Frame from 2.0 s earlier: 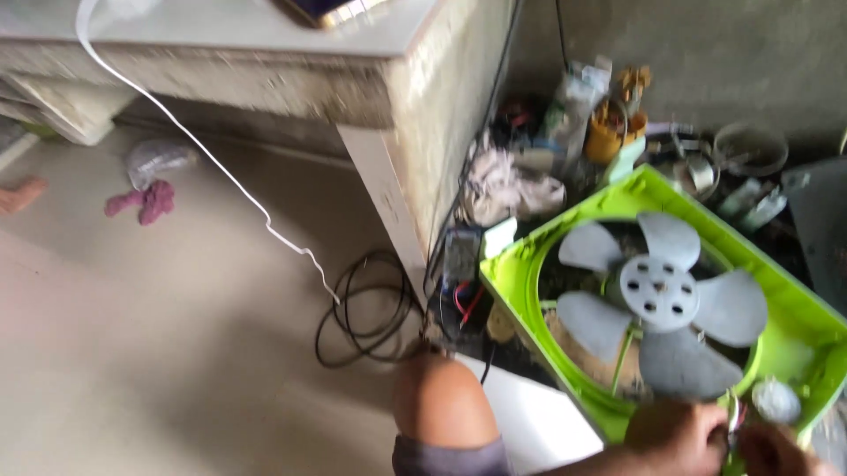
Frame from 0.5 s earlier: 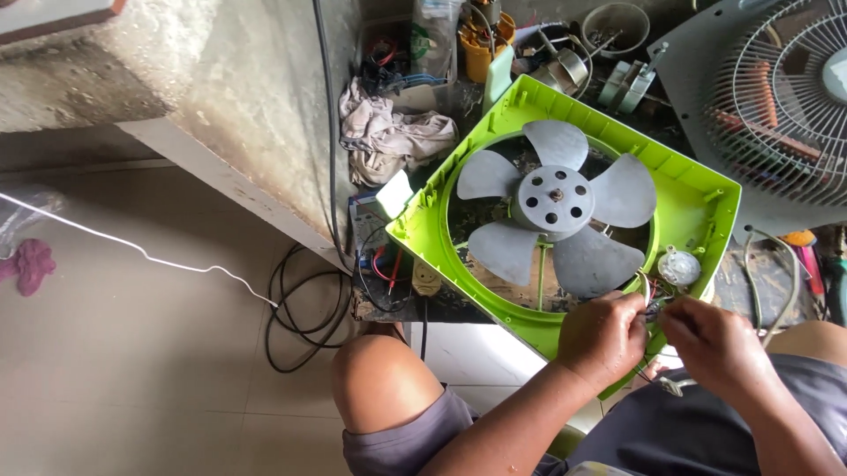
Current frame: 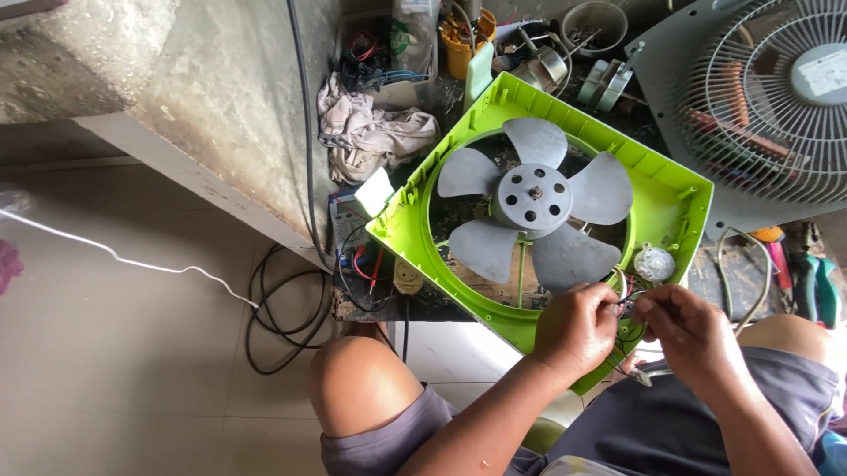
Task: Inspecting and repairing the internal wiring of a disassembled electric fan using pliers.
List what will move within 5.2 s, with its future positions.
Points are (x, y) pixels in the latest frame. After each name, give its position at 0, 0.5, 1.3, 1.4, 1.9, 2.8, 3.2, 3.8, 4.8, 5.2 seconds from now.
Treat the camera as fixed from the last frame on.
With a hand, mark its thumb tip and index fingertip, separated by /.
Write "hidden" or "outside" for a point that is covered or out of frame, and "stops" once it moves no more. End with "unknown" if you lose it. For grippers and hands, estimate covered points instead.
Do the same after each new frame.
right hand: (643, 308)/(638, 311) (638, 324)/(630, 316) (636, 328)/(630, 329) (641, 322)/(635, 320) (634, 318)/(629, 304) (627, 315)/(620, 311) (621, 318)/(621, 307) (630, 310)/(626, 312) (626, 313)/(619, 308) (625, 318)/(628, 313)

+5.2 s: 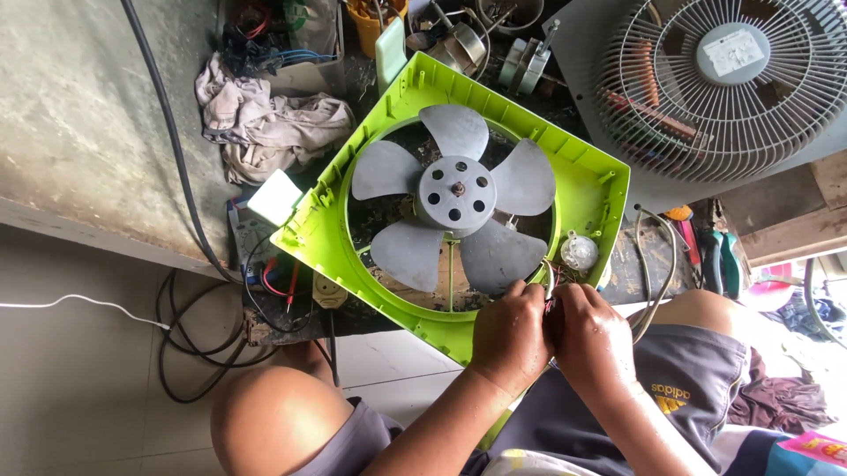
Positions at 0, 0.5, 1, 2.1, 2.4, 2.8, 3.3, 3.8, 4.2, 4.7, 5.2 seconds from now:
bundle of thin fan wires with black capacitor: (549, 299) (549, 301) (557, 305) (559, 311) (558, 315) (555, 321) (556, 308) (557, 309) (547, 300) (551, 303) (550, 312)
left hand: (545, 308)/(538, 314) (534, 311)/(537, 312) (548, 316)/(548, 321) (549, 292)/(550, 291) (552, 301)/(553, 298) (555, 302)/(557, 299) (514, 261)/(527, 268) (511, 265)/(510, 250) (527, 277)/(530, 262) (542, 288)/(549, 286) (540, 309)/(540, 308)
right hand: (558, 312)/(560, 308) (561, 307)/(557, 304) (567, 303)/(573, 300) (581, 323)/(571, 313) (568, 299)/(553, 280) (570, 301)/(560, 296) (596, 293)/(590, 291) (601, 295)/(592, 287) (568, 308)/(558, 306) (566, 299)/(558, 287) (568, 303)/(562, 297)

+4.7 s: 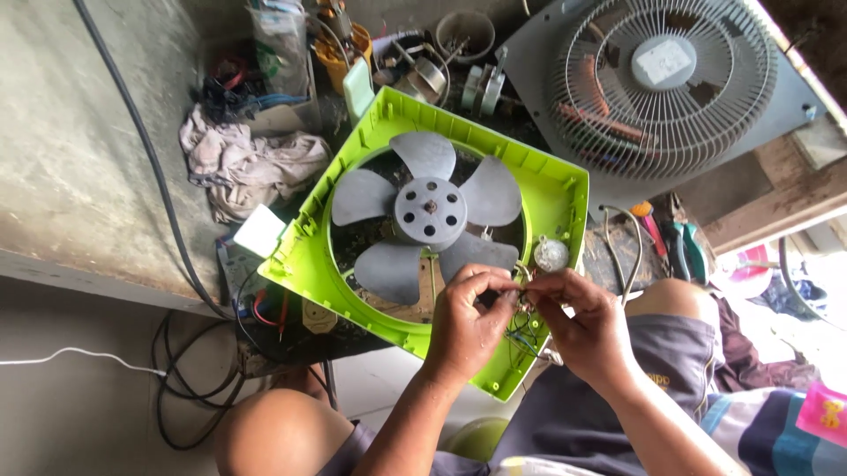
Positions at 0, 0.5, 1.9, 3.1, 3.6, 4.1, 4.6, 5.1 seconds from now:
left hand: (511, 290)/(518, 287) (514, 310)/(515, 310) (519, 309)/(523, 309) (520, 297)/(522, 301) (528, 304)/(527, 305) (523, 300)/(523, 306) (515, 299)/(519, 299) (520, 303)/(524, 299)
right hand: (536, 298)/(527, 287) (538, 302)/(532, 296) (535, 308)/(526, 300) (538, 310)/(535, 306) (555, 310)/(542, 307) (554, 301)/(543, 302) (539, 306)/(534, 302) (544, 306)/(537, 300)

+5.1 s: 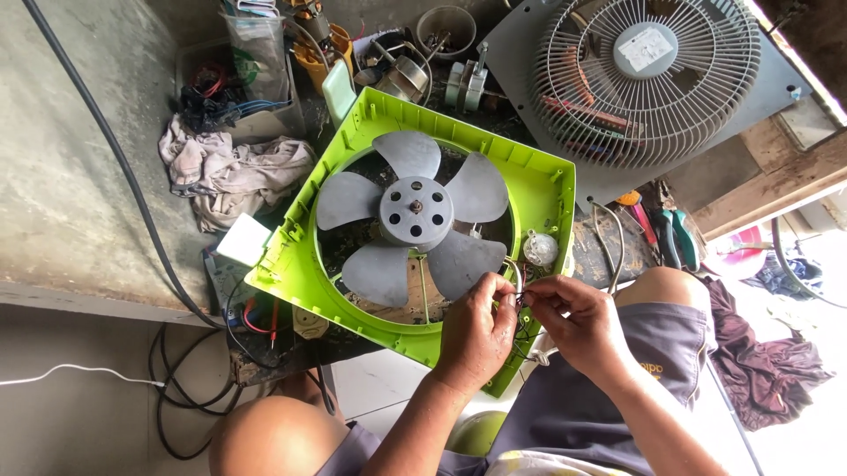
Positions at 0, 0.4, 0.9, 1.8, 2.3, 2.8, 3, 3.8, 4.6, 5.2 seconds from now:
bundle of thin fan wires with black capacitor: (520, 303) (525, 307) (523, 310) (528, 316) (528, 316) (526, 316) (525, 316) (530, 319) (530, 323) (523, 312)
left hand: (507, 297)/(512, 293) (518, 305)/(520, 298) (517, 301)/(517, 299) (525, 317)/(526, 312) (526, 312)/(522, 308) (527, 314)/(523, 309) (526, 314)/(523, 309) (527, 313)/(530, 314) (528, 321)/(526, 321) (518, 309)/(518, 309)
right hand: (532, 299)/(525, 293) (533, 308)/(527, 304) (532, 303)/(525, 301) (529, 313)/(536, 327) (536, 311)/(527, 317) (539, 315)/(538, 306) (539, 318)/(535, 306) (541, 316)/(537, 327) (539, 325)/(537, 331) (651, 239)/(677, 242)

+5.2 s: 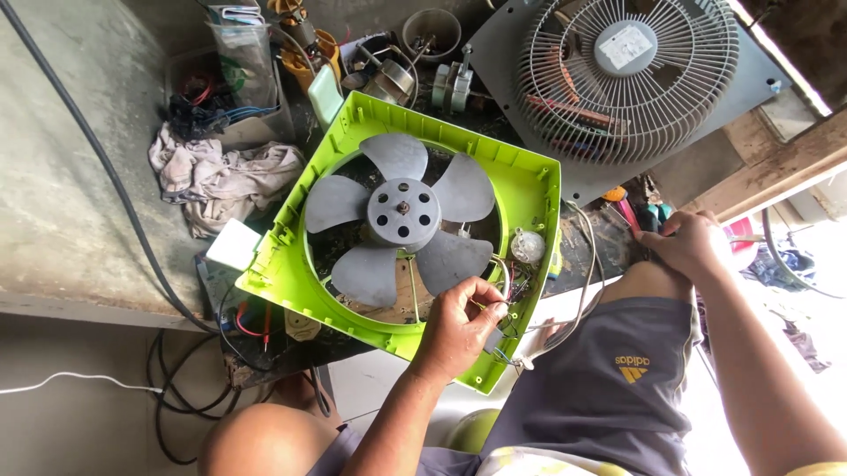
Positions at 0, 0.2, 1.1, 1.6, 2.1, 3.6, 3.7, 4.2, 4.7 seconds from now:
green-handled pliers: (658, 214) (680, 212) (563, 301) (566, 308) (584, 342) (702, 219) (684, 212) (652, 222) (652, 222)
bundle of thin fan wires with black capacitor: (506, 308) (502, 308) (503, 312) (504, 314) (515, 316) (501, 309) (500, 310) (497, 305) (489, 317)
left hand: (501, 305)/(501, 305) (497, 305)/(495, 306) (499, 309)/(509, 308) (502, 314)/(505, 314) (506, 324)/(516, 331) (495, 315)/(494, 320) (491, 319)/(491, 324) (486, 317)/(480, 305) (468, 330)/(469, 315)
right hand: (635, 234)/(661, 237) (676, 213)/(680, 234) (588, 317)/(581, 304) (587, 323)/(590, 314) (596, 358)/(609, 389) (684, 234)/(701, 245) (665, 222)/(684, 233) (660, 235)/(674, 224) (527, 343)/(527, 330)

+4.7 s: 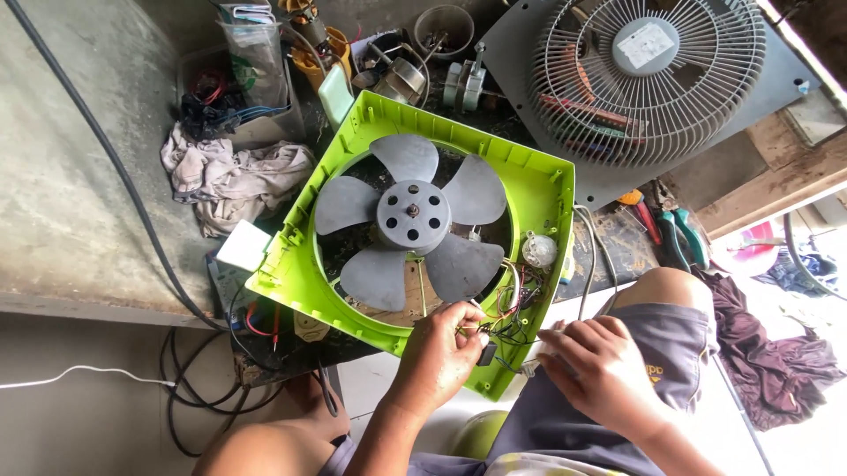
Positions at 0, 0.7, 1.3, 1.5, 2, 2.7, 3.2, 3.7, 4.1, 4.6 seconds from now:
left hand: (483, 339)/(484, 323) (471, 307)/(475, 310) (470, 300)/(472, 300) (469, 300)/(471, 299) (465, 303)/(469, 302) (466, 310)/(477, 307) (491, 319)/(501, 317) (498, 318)/(495, 322) (486, 319)/(490, 317) (470, 309)/(491, 309)
right hand: (544, 353)/(543, 340) (510, 345)/(512, 341) (528, 327)/(522, 321) (547, 309)/(543, 302) (526, 333)/(522, 322) (527, 343)/(503, 330) (508, 325)/(522, 337) (519, 312)/(514, 310) (518, 318)/(514, 321) (526, 317)/(523, 315)

